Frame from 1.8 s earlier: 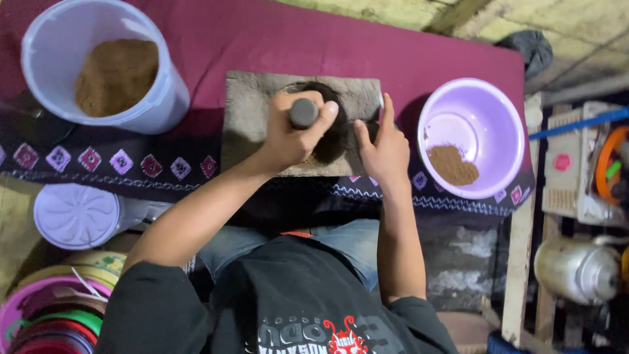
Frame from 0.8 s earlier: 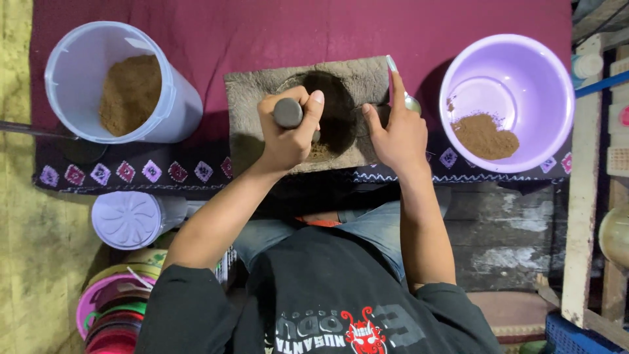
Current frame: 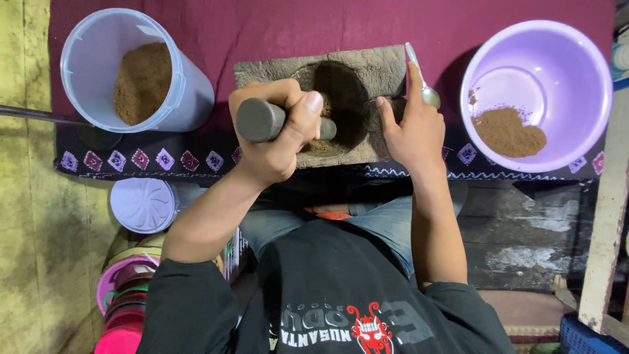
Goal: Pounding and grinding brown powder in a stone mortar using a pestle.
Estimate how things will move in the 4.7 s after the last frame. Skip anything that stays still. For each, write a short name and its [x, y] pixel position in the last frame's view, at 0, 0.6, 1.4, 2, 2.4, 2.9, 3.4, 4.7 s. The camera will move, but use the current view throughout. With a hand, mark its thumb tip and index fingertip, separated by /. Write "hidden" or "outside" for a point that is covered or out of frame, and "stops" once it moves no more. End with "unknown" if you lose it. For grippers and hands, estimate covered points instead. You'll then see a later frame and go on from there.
dark gray pestle: [290, 124] [288, 114] [295, 104] [308, 114] [318, 125] [335, 88] [348, 93] [324, 92]
left hand: [320, 95]/[300, 135] [317, 91]/[300, 127] [318, 79]/[304, 108] [339, 94]/[323, 129] [346, 109]/[333, 140] [361, 63]/[347, 98] [379, 73]/[363, 101] [350, 68]/[336, 100]

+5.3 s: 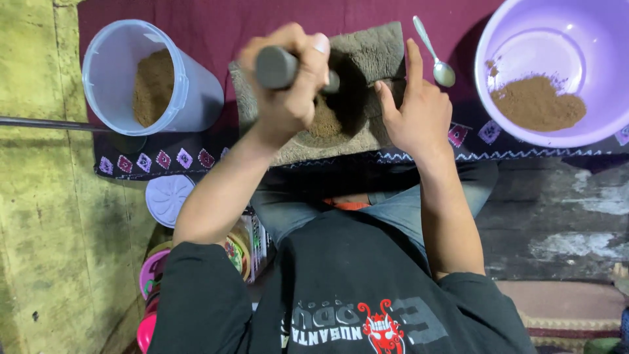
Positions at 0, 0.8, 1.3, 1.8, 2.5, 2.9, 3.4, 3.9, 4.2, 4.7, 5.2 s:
dark gray pestle: [300, 74] [292, 79] [278, 86] [267, 76] [315, 84] [285, 117] [274, 119] [269, 123] [296, 116] [306, 104] [294, 88]
left hand: [326, 44]/[318, 81] [304, 49]/[296, 77] [277, 55]/[276, 84] [275, 47]/[274, 75] [338, 54]/[329, 86] [310, 99]/[305, 125] [292, 93]/[275, 131] [279, 110]/[267, 142] [309, 102]/[300, 126] [329, 98]/[313, 124] [312, 66]/[304, 99]

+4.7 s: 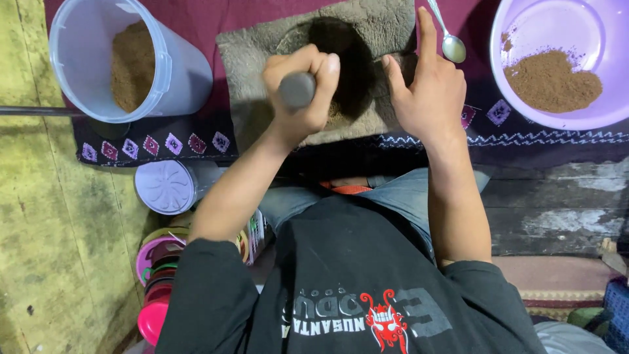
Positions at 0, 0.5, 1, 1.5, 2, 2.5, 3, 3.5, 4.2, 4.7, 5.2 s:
dark gray pestle: [308, 88] [295, 71] [274, 79] [286, 82] [306, 81] [320, 80] [300, 51] [316, 23] [330, 111] [302, 139] [294, 125]
left hand: [335, 82]/[315, 111] [316, 43]/[305, 83] [295, 36]/[278, 82] [317, 46]/[297, 89] [338, 49]/[329, 85] [352, 47]/[326, 89] [327, 23]/[312, 57] [314, 0]/outside [288, 35]/[267, 50] [297, 39]/[263, 46] [297, 36]/[261, 47]
right hand: [389, 57]/[427, 9] [388, 56]/[424, 7] [387, 56]/[425, 8] [389, 57]/[426, 10] [388, 58]/[426, 10] [385, 58]/[421, 7] [380, 60]/[412, 8] [363, 10]/outside [421, 100]/[385, 120] [360, 163]/[332, 146] [344, 138]/[342, 156]

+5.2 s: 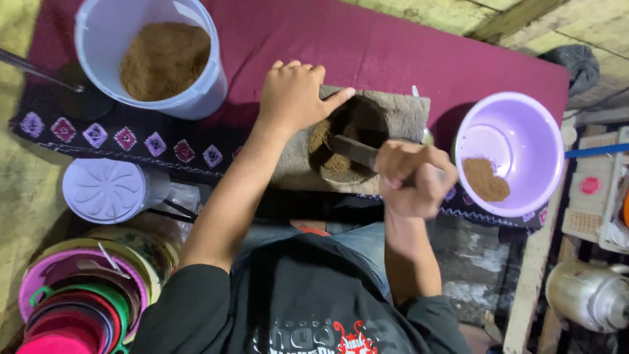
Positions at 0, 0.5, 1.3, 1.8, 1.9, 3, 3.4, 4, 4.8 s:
dark gray pestle: [378, 160] [371, 168] [413, 203] [425, 191] [383, 159] [372, 162] [370, 176] [362, 168] [399, 165]
left hand: [356, 95]/[313, 91] [355, 92]/[311, 92] [356, 98]/[313, 96] [355, 103]/[313, 96] [348, 107]/[318, 96] [336, 79]/[316, 91] [343, 84]/[317, 86] stops
right hand: [425, 179]/[415, 192] [396, 169]/[401, 189] [466, 224]/[481, 240] [490, 196]/[484, 220] [404, 138]/[405, 165] [400, 145]/[405, 172] [413, 181]/[419, 199] [386, 159]/[385, 181] [440, 188]/[435, 195]

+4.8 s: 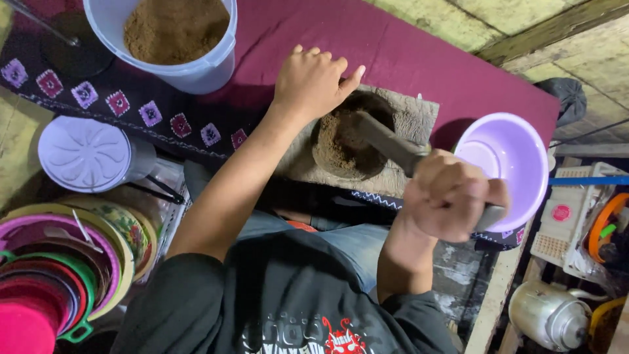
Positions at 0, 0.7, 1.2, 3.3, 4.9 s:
dark gray pestle: [418, 162] [387, 128] [389, 134] [379, 159] [421, 180]
right hand: [457, 189]/[451, 196] [426, 99]/[431, 111] [426, 111]/[424, 127] [405, 165]/[413, 184] [474, 200]/[473, 211]

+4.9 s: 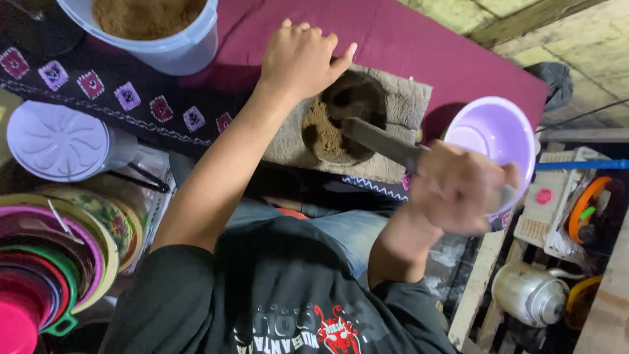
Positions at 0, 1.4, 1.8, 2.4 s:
dark gray pestle: [421, 161] [376, 136] [385, 120] [379, 118]
right hand: [474, 181]/[474, 192] [399, 125]/[409, 156] [420, 91]/[415, 118] [399, 85]/[401, 112]

